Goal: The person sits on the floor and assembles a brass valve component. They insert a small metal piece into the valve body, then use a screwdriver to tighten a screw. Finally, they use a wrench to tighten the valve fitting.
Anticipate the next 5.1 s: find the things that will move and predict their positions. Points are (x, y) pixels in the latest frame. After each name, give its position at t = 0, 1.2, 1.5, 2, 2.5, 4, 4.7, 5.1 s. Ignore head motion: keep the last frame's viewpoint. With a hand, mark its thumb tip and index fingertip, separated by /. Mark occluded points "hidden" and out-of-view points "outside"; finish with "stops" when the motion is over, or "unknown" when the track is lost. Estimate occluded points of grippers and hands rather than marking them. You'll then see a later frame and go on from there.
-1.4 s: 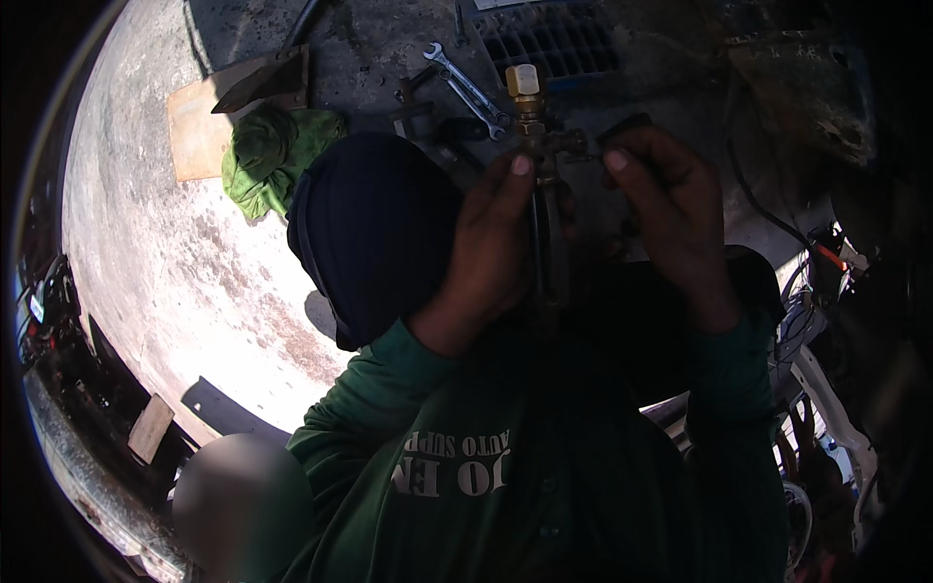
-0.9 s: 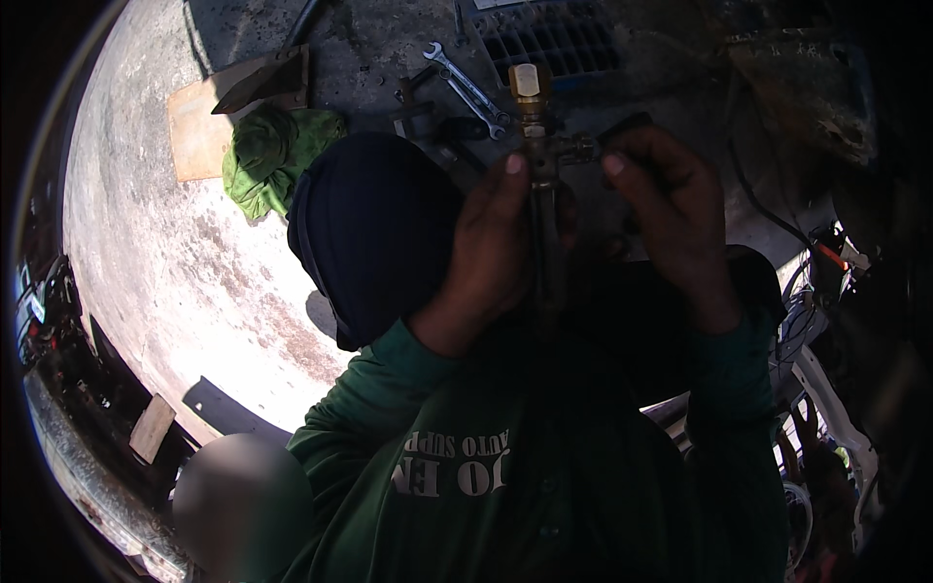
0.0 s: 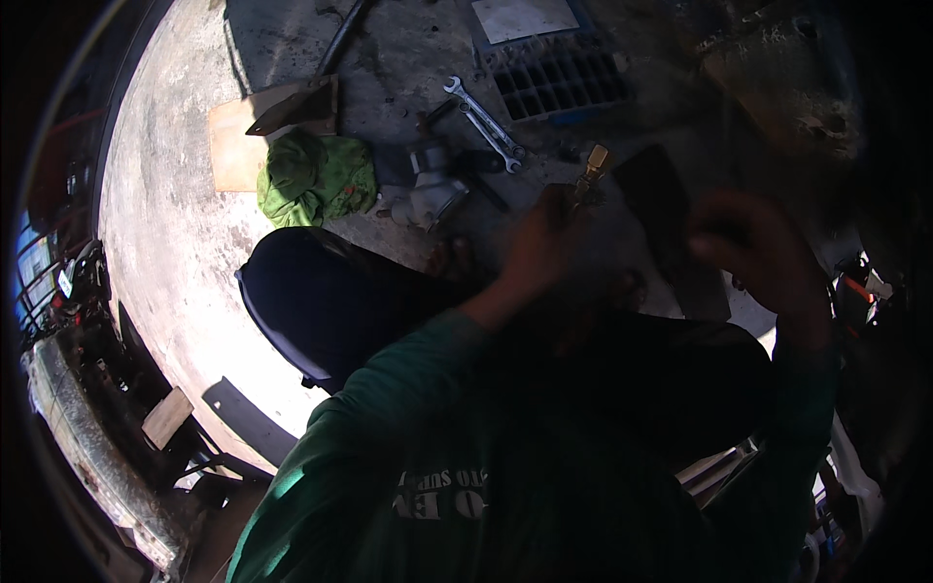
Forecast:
brass cutting torch with valve body: (574, 204) (578, 205) (566, 223) stops
clear plastic bag of small parts: hidden (545, 50) (545, 50) (545, 50) hidden (565, 39) (512, 14) (504, 10)
left hand: (590, 212)/(576, 201) (582, 224)/(566, 205) (536, 188)/(525, 180) (498, 75)/(492, 67) (541, 49)/(549, 35) (566, 30)/(560, 22) (439, 18)/outside (428, 18)/(448, 5)
right hand: (697, 245)/(696, 233) (589, 213)/(588, 213) (591, 213)/(588, 213) (588, 219)/(586, 221) (591, 225)/(587, 226) (597, 223)/(593, 223) (591, 223)/(584, 218) (589, 223)/(583, 220)

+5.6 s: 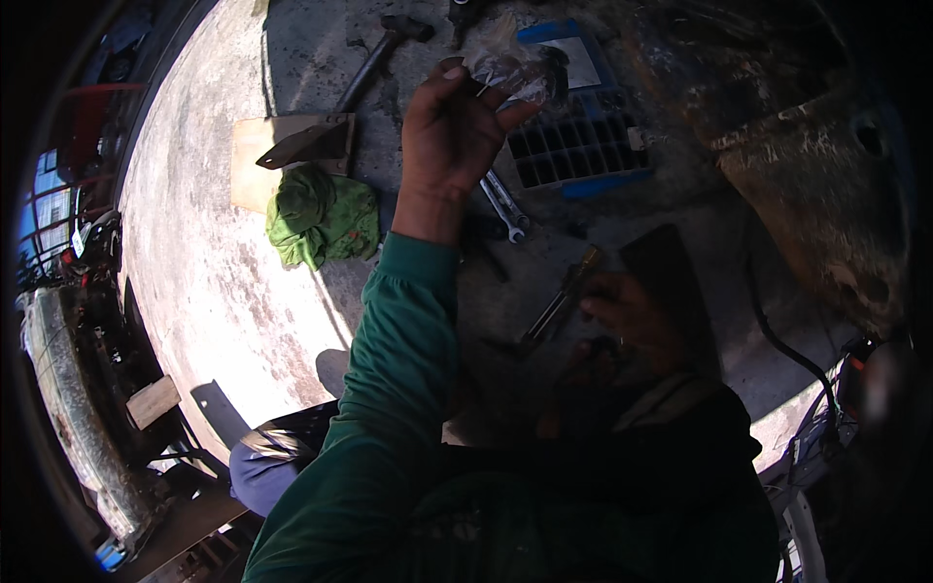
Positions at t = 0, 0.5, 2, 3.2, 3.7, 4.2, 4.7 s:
clear plastic bag of small parts: (519, 79) (564, 90) hidden hidden hidden hidden hidden
left hand: (452, 73)/(461, 67) (562, 70)/(560, 69) (589, 98)/(590, 87) (602, 106)/(596, 93) (597, 106)/(594, 94) (586, 94)/(585, 89) (598, 96)/(590, 87)

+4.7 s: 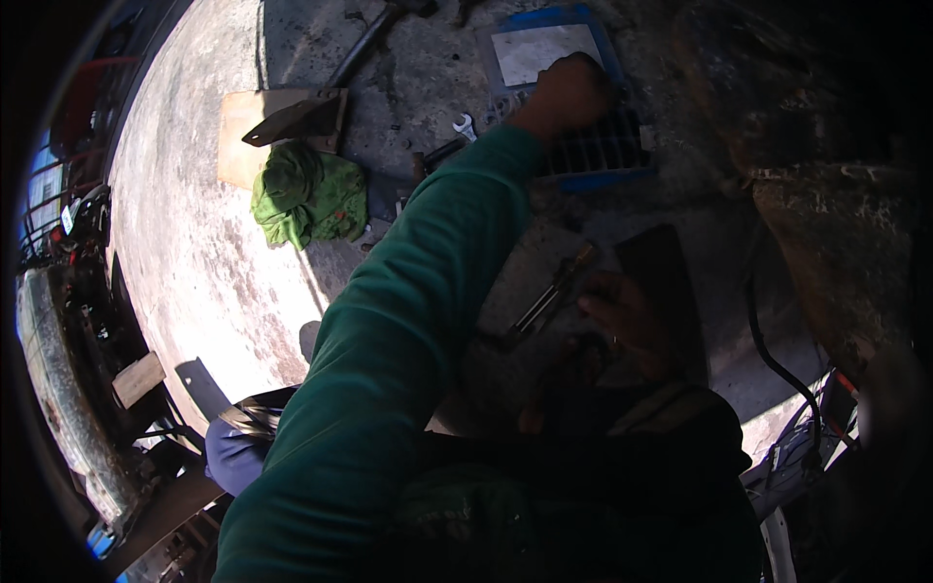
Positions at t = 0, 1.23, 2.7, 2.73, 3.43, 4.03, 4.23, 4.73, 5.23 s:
small metal valve stem: hidden hidden (605, 290) (607, 286) (620, 294) (660, 357) (645, 331) (679, 375) (681, 446)
small screwdriver with yellow and black handle: hidden hidden (601, 367) (603, 367) hidden hidden hidden hidden (653, 527)
left hand: (609, 87)/(601, 77) (508, 96)/(509, 80) (586, 292)/(577, 280) (588, 289)/(579, 278) (617, 292)/(610, 293) (645, 349)/(668, 339) (637, 325)/(663, 312) (663, 372)/(689, 352) (668, 444)/(694, 418)
right hand: (581, 304)/(577, 301) (577, 303)/(575, 298) (609, 296)/(598, 293) (608, 292)/(596, 288) (619, 307)/(629, 310) (643, 379)/(660, 379) (636, 351)/(653, 348) (677, 404)/(672, 388) (679, 469)/(665, 460)

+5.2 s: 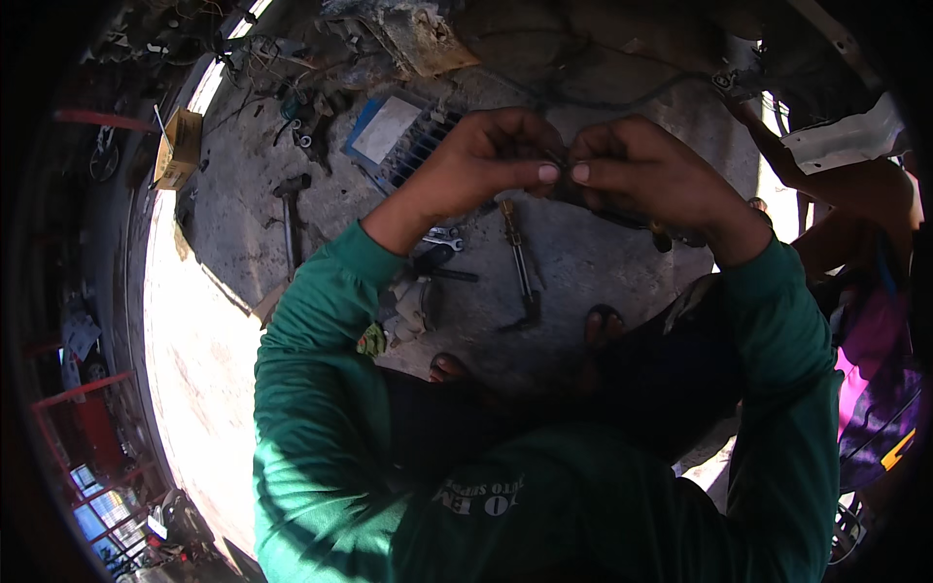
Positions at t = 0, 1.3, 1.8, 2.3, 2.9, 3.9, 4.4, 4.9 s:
small metal valve stem: (566, 169) (564, 164) (562, 163) (565, 154) (571, 138) (562, 130) (557, 135) (559, 144)
small screwdriver with yellow and black handle: (657, 230) (653, 232) (644, 226) (637, 222) (628, 218) (621, 226) (620, 232) (632, 214)
left hand: (553, 176)/(555, 156) (555, 171)/(548, 160) (550, 167)/(545, 157) (556, 158)/(544, 158) (560, 145)/(558, 149) (558, 142)/(551, 140) (548, 146)/(537, 130) (546, 137)/(542, 128)
right hand: (575, 173)/(582, 189) (576, 173)/(582, 181) (574, 172)/(574, 173) (573, 161)/(567, 142) (580, 141)/(573, 133) (582, 133)/(574, 129) (572, 140)/(568, 139) (571, 151)/(568, 134)

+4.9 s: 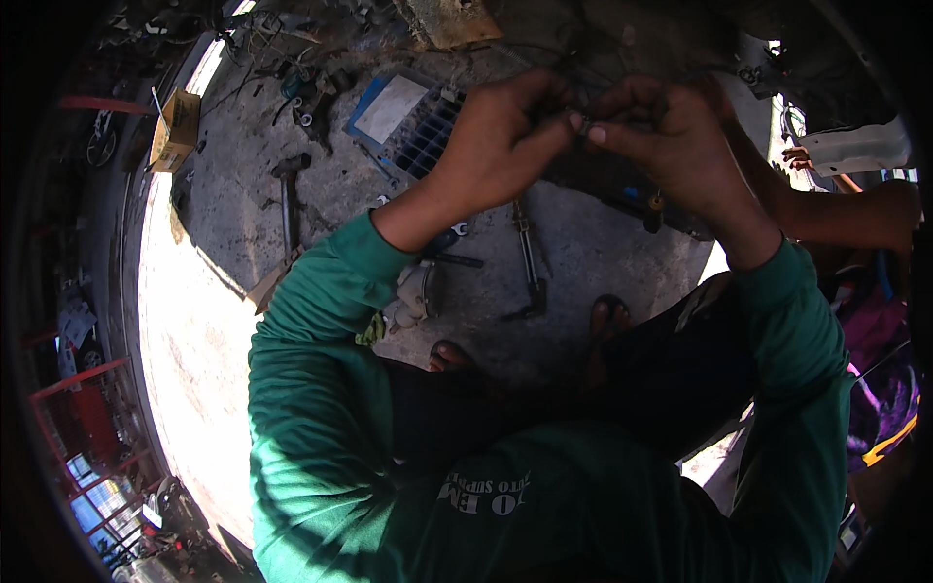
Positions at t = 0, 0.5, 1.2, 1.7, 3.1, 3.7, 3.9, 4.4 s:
small metal valve stem: (583, 125) (587, 124) (580, 154) hidden hidden hidden hidden hidden
left hand: (570, 117)/(564, 108) (574, 114)/(573, 110) (568, 151)/(567, 139) (413, 125)/(415, 115) (559, 139)/(543, 124) (550, 140)/(541, 138) (546, 140)/(538, 141) (544, 135)/(535, 131)
right hand: (596, 133)/(592, 116) (602, 124)/(593, 104) (590, 169)/(579, 158) (604, 187)/(581, 171) (666, 185)/(661, 181) (663, 193)/(658, 181) (657, 191)/(650, 179) (646, 175)/(641, 163)

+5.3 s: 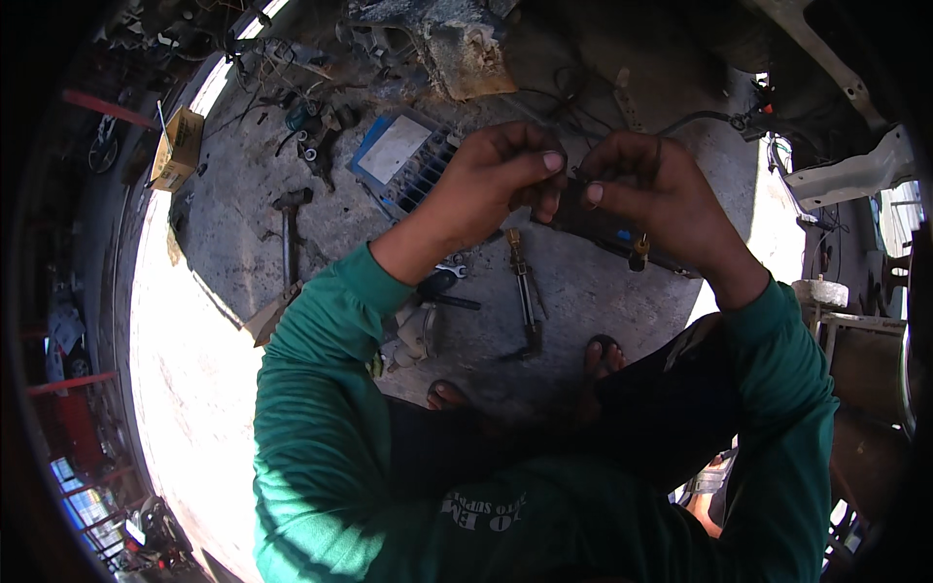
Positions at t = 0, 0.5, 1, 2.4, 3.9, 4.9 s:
small metal valve stem: (580, 181) (589, 180) (599, 184) (605, 164) stops
left hand: (555, 155)/(558, 159) (571, 173)/(568, 160) (583, 179)/(581, 167) (589, 159)/(584, 146) (587, 170)/(577, 155) (583, 153)/(571, 145)
right hand: (592, 194)/(588, 177) (600, 197)/(595, 181) (615, 195)/(602, 174) (616, 181)/(608, 157) (619, 177)/(613, 161) (615, 165)/(609, 154)

